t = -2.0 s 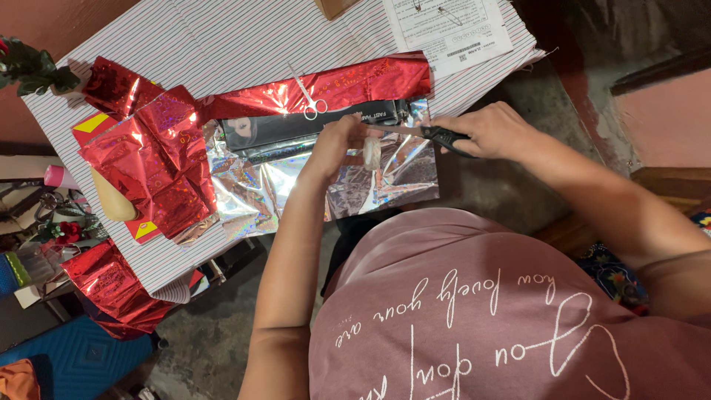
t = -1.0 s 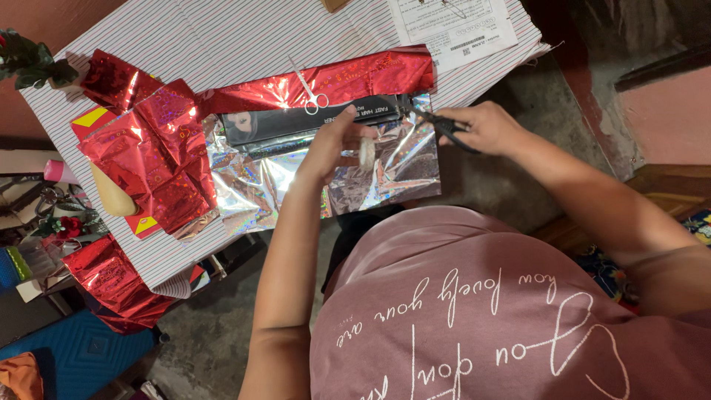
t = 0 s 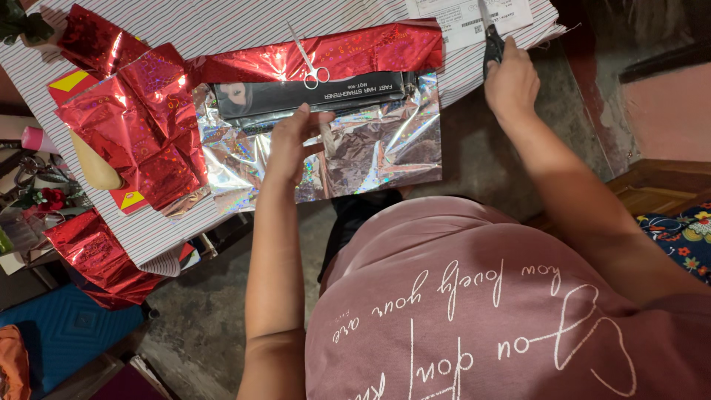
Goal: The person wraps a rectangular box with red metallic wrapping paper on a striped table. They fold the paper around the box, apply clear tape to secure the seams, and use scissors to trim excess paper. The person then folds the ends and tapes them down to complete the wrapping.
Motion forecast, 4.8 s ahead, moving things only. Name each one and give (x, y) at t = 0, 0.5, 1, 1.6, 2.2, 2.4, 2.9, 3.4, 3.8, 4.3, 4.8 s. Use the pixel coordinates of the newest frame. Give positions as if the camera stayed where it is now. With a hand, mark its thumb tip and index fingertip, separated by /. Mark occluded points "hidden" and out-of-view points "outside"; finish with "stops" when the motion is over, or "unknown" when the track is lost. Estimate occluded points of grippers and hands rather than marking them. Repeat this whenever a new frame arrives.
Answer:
roll of clear tape: (327, 138) (325, 140) (319, 141) (311, 146) (307, 147) (310, 145) (310, 146) (309, 146) (310, 144) (366, 157) (373, 132)
red and silver wrapping paper sheet: (336, 127) (336, 127) (336, 127) (319, 130) (316, 131) (319, 129) (316, 125) (318, 122) (320, 124) (305, 128) (305, 128)
left hand: (302, 105)/(326, 117) (293, 106)/(323, 120) (288, 111)/(316, 123) (277, 117)/(308, 127) (272, 118)/(305, 129) (275, 116)/(309, 127) (274, 117)/(307, 128) (275, 115)/(306, 127) (279, 115)/(308, 127) (365, 141)/(369, 137) (367, 113)/(371, 113)
right hand: (491, 64)/(514, 37) (488, 64)/(509, 37) (487, 66)/(494, 34) (361, 154)/(356, 111) (382, 156)/(380, 113) (366, 165)/(357, 126) (355, 170)/(339, 131) (414, 144)/(411, 99) (411, 147)/(412, 100) (368, 154)/(361, 127) (370, 144)/(376, 137)

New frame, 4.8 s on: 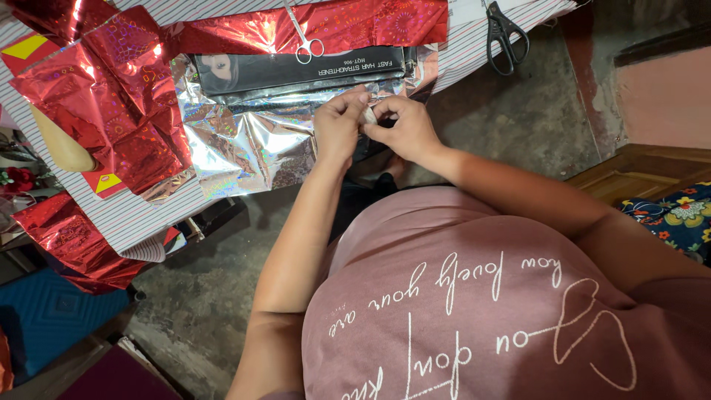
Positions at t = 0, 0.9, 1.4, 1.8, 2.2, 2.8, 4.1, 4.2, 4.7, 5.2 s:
black-handled scissors: (500, 24) (500, 24) (489, 26) (489, 35) (498, 40) (474, 38) (468, 19) (455, 20) stops
roll of clear tape: (370, 116) (378, 111) (361, 93) (347, 91) (339, 87) (336, 90) (339, 86) (345, 91) (353, 96) (336, 91)
left hand: (364, 95)/(368, 95) (375, 110)/(380, 90) (354, 93)/(353, 62) (343, 91)/(338, 60) (334, 86)/(327, 54) (334, 73)/(331, 54) (336, 57)/(331, 45) (339, 63)/(332, 50) (347, 67)/(342, 57) (335, 67)/(331, 56)
right hand: (367, 128)/(374, 120) (372, 126)/(385, 125) (480, 57)/(495, 33) (489, 68)/(500, 35) (483, 70)/(509, 34) (483, 77)/(495, 30) (470, 55)/(490, 13) (459, 50)/(478, 11) (371, 74)/(365, 64) (346, 73)/(346, 75)

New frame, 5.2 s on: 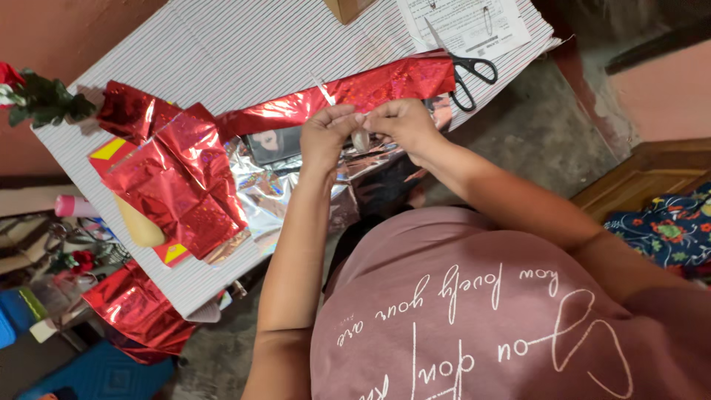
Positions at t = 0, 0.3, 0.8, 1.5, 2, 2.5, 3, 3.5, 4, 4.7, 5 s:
roll of clear tape: (360, 138) (309, 120) (282, 116) (282, 116) (283, 115) hidden hidden hidden hidden (310, 112) hidden
red and silver wrapping paper sheet: (344, 158) (344, 158) (344, 158) (344, 158) (344, 158) (344, 158) (357, 139) (356, 138) (353, 137) (331, 139) (356, 153)
left hand: (357, 118)/(352, 109) (309, 103)/(304, 96) (277, 96)/(278, 92) (277, 95)/(279, 92) (277, 92)/(278, 89) (321, 90)/(313, 97) (348, 65)/(347, 64) (348, 65)/(345, 62) (355, 82)/(345, 65) (332, 72)/(324, 92) (305, 104)/(298, 99)
right hand: (367, 122)/(367, 123) (372, 108)/(372, 110) (367, 105)/(370, 106) (355, 100)/(365, 101) (364, 95)/(366, 95) (360, 93)/(374, 92) (367, 93)/(384, 91) (372, 100)/(375, 93) (369, 120)/(366, 101) (414, 129)/(402, 106) (457, 113)/(450, 92)

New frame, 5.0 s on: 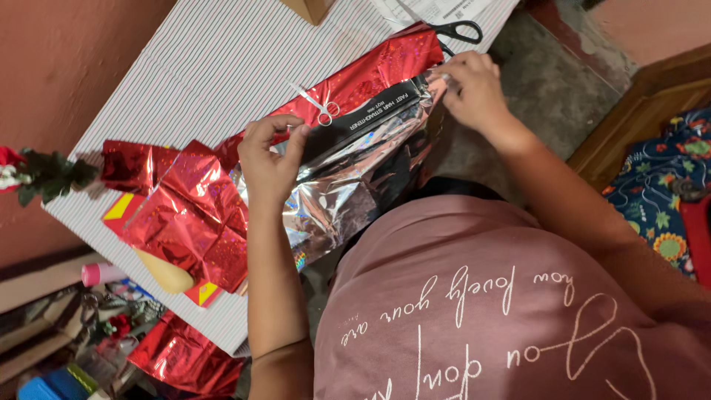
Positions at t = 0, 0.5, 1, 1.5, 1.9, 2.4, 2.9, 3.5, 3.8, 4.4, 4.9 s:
black-handled scissors: (447, 31) (432, 43) (426, 44) (425, 48) (430, 44) (449, 38) (483, 9) (432, 99) (433, 93) (430, 101) (455, 82)
roll of clear tape: hidden hidden hidden (365, 144) (357, 146) (367, 142) (365, 142) (386, 146) (383, 146) (392, 149) (390, 145)
left hand: (305, 127)/(297, 124) (337, 124)/(322, 113) (355, 131)/(340, 126) (363, 132)/(349, 117) (352, 142)/(338, 122) (361, 141)/(342, 119) (360, 139)/(342, 116) (380, 137)/(368, 113) (379, 140)/(366, 115) (391, 137)/(380, 112) (383, 134)/(353, 97)
right hand: (452, 92)/(439, 74) (464, 58)/(465, 33) (460, 54)/(464, 44) (461, 69)/(458, 45) (463, 65)/(460, 44) (468, 59)/(475, 27) (486, 33)/outside (465, 105)/(432, 90) (464, 97)/(436, 82) (463, 99)/(428, 88) (472, 86)/(446, 69)

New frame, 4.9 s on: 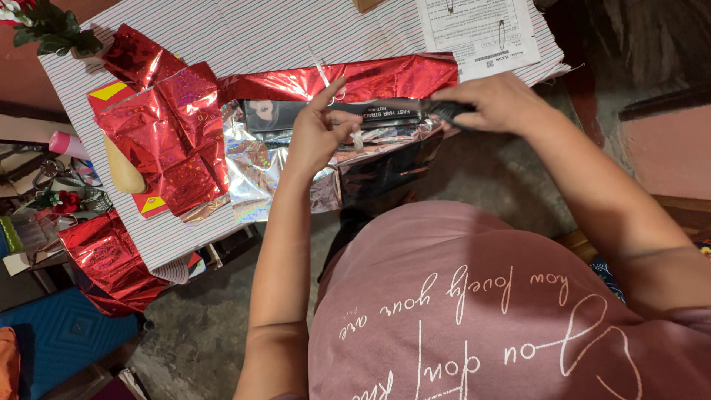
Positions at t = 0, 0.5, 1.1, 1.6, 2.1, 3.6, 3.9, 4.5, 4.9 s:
black-handled scissors: (440, 111) (495, 56) (479, 75) stops
roll of clear tape: (357, 139) (349, 137) (359, 163) (374, 179) (314, 178) hidden hidden hidden (231, 136)
red and silver wrapping paper sheet: (344, 153) (344, 153) (344, 153) (344, 153) (344, 153) (303, 142) (312, 143) (324, 139) (333, 138)
left hand: (354, 126)/(342, 79) (347, 125)/(324, 75) (361, 148)/(346, 102) (376, 166)/(367, 119) (321, 166)/(314, 118) (261, 130)/(270, 98) (261, 133)/(271, 100) (261, 131)/(275, 99) (265, 129)/(282, 102)
right hand: (455, 123)/(439, 97) (499, 74)/(505, 58) (410, 110)/(406, 86) (370, 143)/(369, 114) (322, 128)/(327, 111) (283, 110)/(298, 114) (286, 112)/(296, 114) (294, 111)/(301, 112) (293, 112)/(297, 109)

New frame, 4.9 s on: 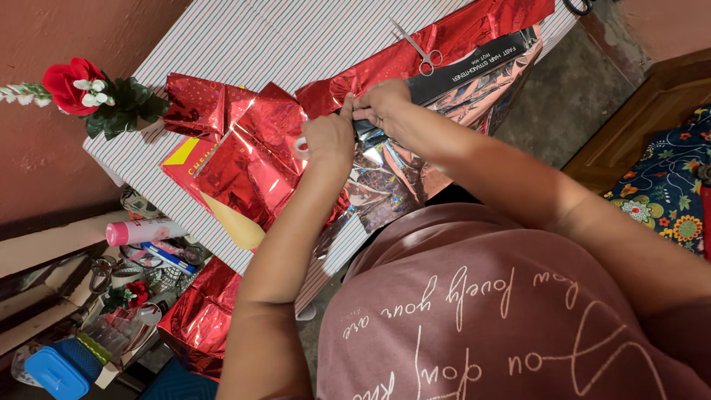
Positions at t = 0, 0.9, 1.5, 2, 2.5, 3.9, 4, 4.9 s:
roll of clear tape: (302, 147) (300, 140) (321, 146) (344, 152) (355, 142) (357, 152) stops
left hand: (339, 127)/(347, 93) (339, 126)/(347, 90) (337, 126)/(346, 89) (342, 118)/(328, 78) (360, 112)/(352, 85) (360, 125)/(360, 119) (362, 127)/(361, 118) (356, 122)/(361, 109)
right hand: (359, 100)/(363, 96) (369, 96)/(365, 91) (362, 91)/(365, 86) (376, 98)/(376, 67) (366, 110)/(366, 71) (366, 126)/(370, 118) (366, 127)/(371, 119) (368, 113)/(367, 104)

